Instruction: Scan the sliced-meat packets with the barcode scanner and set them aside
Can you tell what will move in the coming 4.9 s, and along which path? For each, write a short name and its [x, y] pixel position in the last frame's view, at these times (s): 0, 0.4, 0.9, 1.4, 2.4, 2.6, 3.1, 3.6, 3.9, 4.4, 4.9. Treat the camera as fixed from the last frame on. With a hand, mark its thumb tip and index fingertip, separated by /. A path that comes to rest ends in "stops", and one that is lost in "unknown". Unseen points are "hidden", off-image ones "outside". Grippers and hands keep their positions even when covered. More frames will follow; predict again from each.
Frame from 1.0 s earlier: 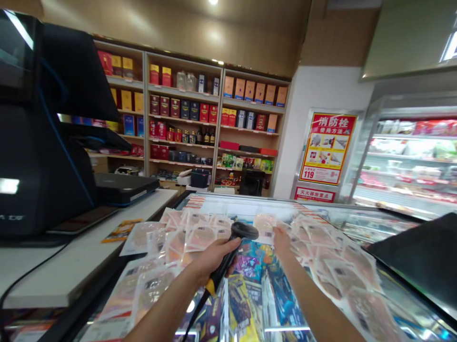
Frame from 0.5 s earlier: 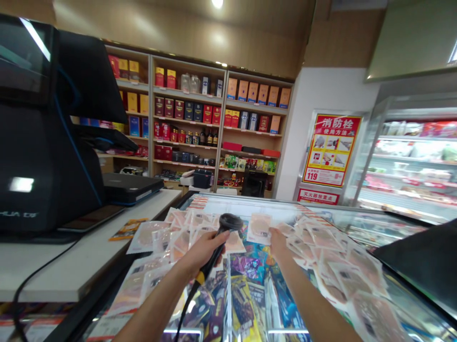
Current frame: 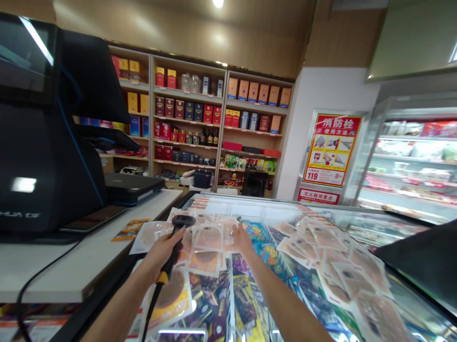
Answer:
black and yellow barcode scanner: [176, 239] [200, 239] [226, 242] [229, 242] [258, 243] [261, 241] [257, 240] [261, 242] [249, 236] [204, 234] [206, 234]
clear sliced-meat packet: [293, 250] [293, 250] [293, 250] [293, 250] [305, 240] [304, 239] [298, 231] [297, 231] [289, 230] [250, 233] [235, 231]
left hand: [188, 228]/[184, 241] [209, 230]/[205, 242] [234, 233]/[229, 247] [239, 233]/[233, 246] [265, 235]/[265, 250] [267, 235]/[267, 249] [262, 234]/[263, 246] [265, 237]/[266, 250] [255, 230]/[254, 245] [214, 228]/[209, 240] [215, 228]/[212, 241]

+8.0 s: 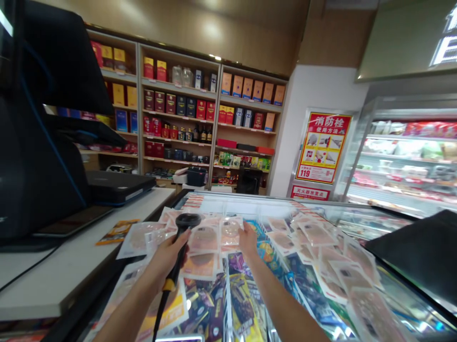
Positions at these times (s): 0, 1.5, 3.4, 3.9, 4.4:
black and yellow barcode scanner: [182, 239] [246, 246] [187, 241] [178, 243] [191, 237]
clear sliced-meat packet: [282, 241] [271, 244] [239, 225] [237, 225] [221, 230]
left hand: [193, 231]/[189, 244] [252, 240]/[251, 255] [198, 230]/[194, 244] [188, 232]/[185, 246] [202, 228]/[198, 241]
right hand: [241, 227]/[241, 220] [278, 243]/[280, 241] [248, 225]/[248, 226] [249, 224]/[244, 223] [240, 227]/[236, 224]

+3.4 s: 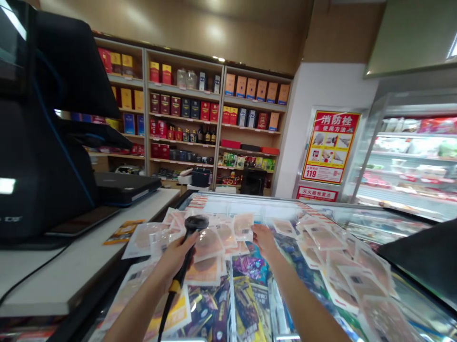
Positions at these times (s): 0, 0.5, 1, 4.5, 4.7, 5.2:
black and yellow barcode scanner: [190, 242] [181, 244] [194, 238] [216, 242] [227, 242] [249, 240]
clear sliced-meat packet: [243, 227] [241, 227] [224, 232] hidden hidden hidden
left hand: [200, 232]/[196, 246] [190, 233]/[187, 248] [204, 230]/[201, 243] [225, 235]/[221, 249] [236, 237]/[232, 251] [258, 236]/[252, 249]
right hand: [252, 227]/[252, 228] [253, 225]/[248, 225] [243, 229]/[240, 226] [261, 228]/[262, 228] [298, 253]/[299, 240] [310, 262]/[314, 245]

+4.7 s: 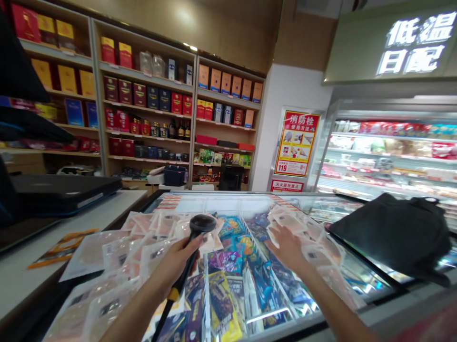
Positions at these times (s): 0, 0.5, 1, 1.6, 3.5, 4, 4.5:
black and yellow barcode scanner: [195, 242] [219, 237] [201, 231] [197, 229] [225, 243] [185, 237] [158, 244]
clear sliced-meat packet: hidden hidden hidden hidden [261, 226] [239, 224] hidden
left hand: [204, 236]/[200, 251] [228, 232]/[222, 245] [209, 224]/[207, 236] [204, 220]/[203, 234] [229, 236]/[229, 251] [193, 227]/[192, 240] [170, 232]/[169, 245]
right hand: [267, 242]/[269, 230] [279, 249]/[282, 233] [235, 231]/[239, 220] [203, 225]/[206, 216] [266, 223]/[267, 221] [247, 219]/[247, 215] unknown

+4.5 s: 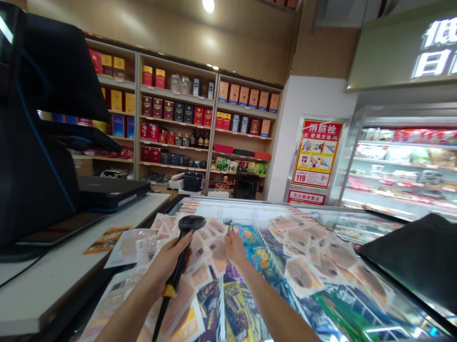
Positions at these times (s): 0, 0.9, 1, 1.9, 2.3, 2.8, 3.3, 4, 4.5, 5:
black and yellow barcode scanner: [185, 243] [242, 248] [242, 248] [240, 245] [229, 245] [207, 248] [227, 247] [246, 243] [246, 245] [250, 249]
clear sliced-meat packet: [303, 276] [304, 274] [301, 275] [274, 232] [271, 234] [236, 252] [237, 257] hidden hidden hidden
clear sliced-meat packet: hidden hidden hidden hidden hidden hidden [304, 241] [300, 233] [290, 226] [281, 226]
left hand: [195, 233]/[193, 245] [252, 242]/[248, 259] [251, 240]/[246, 257] [245, 240]/[244, 259] [236, 238]/[236, 252] [215, 240]/[213, 250] [234, 238]/[232, 250] [253, 235]/[252, 248] [252, 237]/[250, 250] [256, 240]/[253, 253]

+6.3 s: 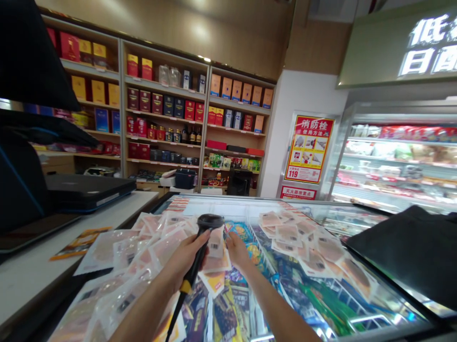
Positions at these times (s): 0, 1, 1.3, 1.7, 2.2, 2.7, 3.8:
black and yellow barcode scanner: [203, 241] [226, 244] [231, 247] [233, 246] [236, 246] [215, 237] [180, 236]
clear sliced-meat packet: [288, 234] [287, 227] [279, 226] [267, 224] [267, 226] [260, 224] [207, 238]
left hand: [211, 230]/[210, 243] [232, 237]/[231, 250] [234, 237]/[237, 249] [237, 236]/[239, 249] [240, 237]/[242, 249] [223, 229]/[221, 241] [190, 224]/[187, 239]

